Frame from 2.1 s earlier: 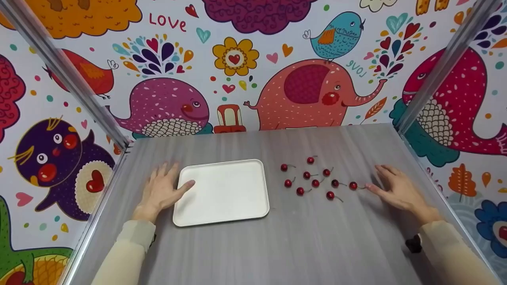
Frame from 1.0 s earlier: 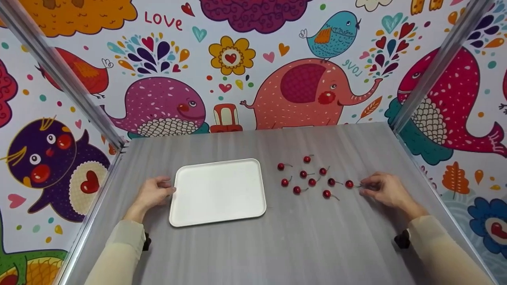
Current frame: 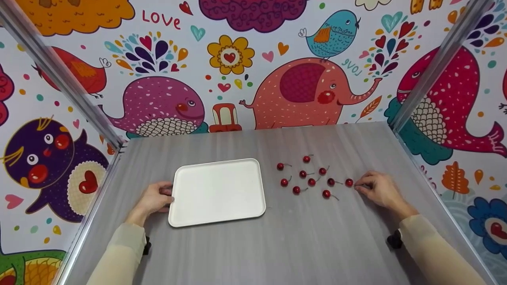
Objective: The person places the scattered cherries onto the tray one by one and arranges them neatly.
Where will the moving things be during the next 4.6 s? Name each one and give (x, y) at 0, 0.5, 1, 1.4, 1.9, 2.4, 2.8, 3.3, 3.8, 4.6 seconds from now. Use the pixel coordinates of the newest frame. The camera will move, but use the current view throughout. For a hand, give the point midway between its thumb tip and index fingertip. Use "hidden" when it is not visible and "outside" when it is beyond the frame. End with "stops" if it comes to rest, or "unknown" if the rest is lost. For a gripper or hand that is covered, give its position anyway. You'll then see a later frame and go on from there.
red cherry: (349, 183) (349, 179) (346, 177) (336, 175) (315, 173) (296, 169) (282, 168) (262, 167) (241, 169) (215, 175)
right hand: (354, 191) (355, 189) (354, 185) (344, 183) (324, 180) (305, 177) (291, 175) (271, 175) (250, 175) (224, 180)

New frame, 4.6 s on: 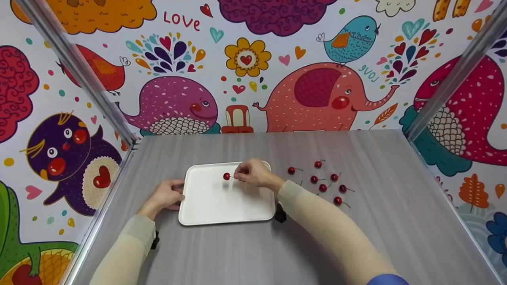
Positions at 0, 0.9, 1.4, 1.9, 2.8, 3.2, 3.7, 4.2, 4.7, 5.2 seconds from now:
red cherry: (227, 177) (208, 176) (201, 178) stops
right hand: (235, 181) (215, 180) (208, 181) (205, 182) (205, 181) (209, 176) (219, 171) (235, 175) (254, 181) (287, 182)

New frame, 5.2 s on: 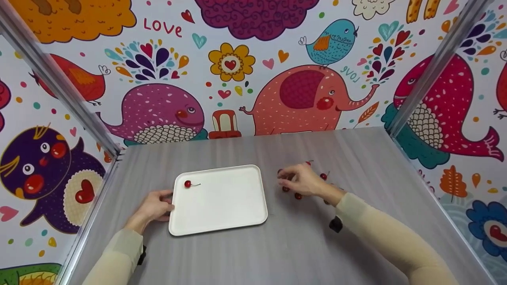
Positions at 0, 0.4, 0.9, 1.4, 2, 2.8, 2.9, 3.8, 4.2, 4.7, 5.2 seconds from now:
dark red cherry: (332, 187) (332, 187) (332, 187) (332, 187) (330, 187) (333, 188) (335, 189) (323, 179) (305, 176) (282, 173) (265, 170)
right hand: (278, 184) (305, 180) (332, 182) (335, 193) (333, 191) (337, 189) (338, 189) (329, 183) (313, 180) (289, 177) (272, 174)

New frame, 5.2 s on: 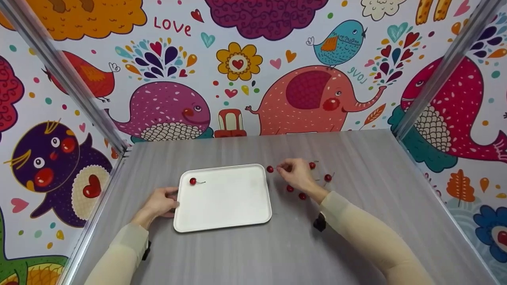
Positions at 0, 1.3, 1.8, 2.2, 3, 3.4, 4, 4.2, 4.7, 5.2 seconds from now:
dark red cherry: (270, 169) (232, 171) (223, 174) (220, 177) (212, 179) stops
right hand: (277, 173) (239, 174) (231, 177) (228, 178) (219, 181) (220, 181) (223, 182) (225, 182) (232, 182) (243, 190)

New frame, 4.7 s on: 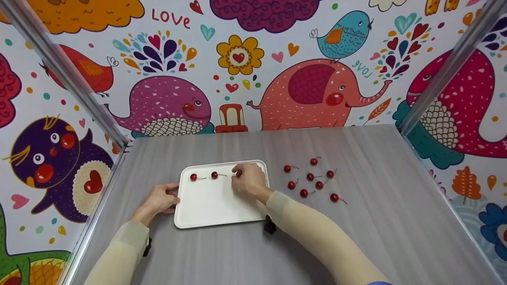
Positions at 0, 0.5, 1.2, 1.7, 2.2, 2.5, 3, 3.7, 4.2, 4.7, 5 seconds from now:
red cherry: (334, 197) (334, 197) (334, 197) (334, 197) (334, 197) (334, 197) (334, 197) (332, 191) (329, 196) (324, 193) (316, 190)
right hand: (233, 178) (244, 187) (273, 188) (307, 188) (336, 193) (342, 202) (339, 203) (336, 198) (337, 199) (333, 196) (326, 195)

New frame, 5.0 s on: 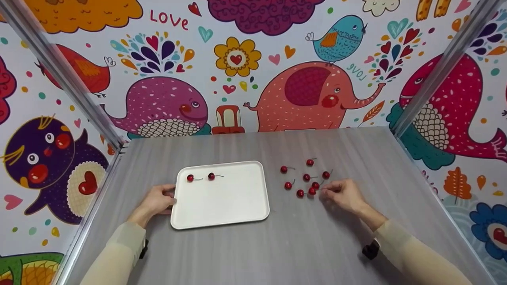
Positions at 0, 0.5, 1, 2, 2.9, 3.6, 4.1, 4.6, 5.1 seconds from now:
red cherry: (312, 191) (297, 185) (281, 182) (247, 176) (234, 173) stops
right hand: (322, 196) (307, 189) (291, 186) (255, 179) (240, 176) (239, 178) (239, 177) (243, 176) (249, 174)

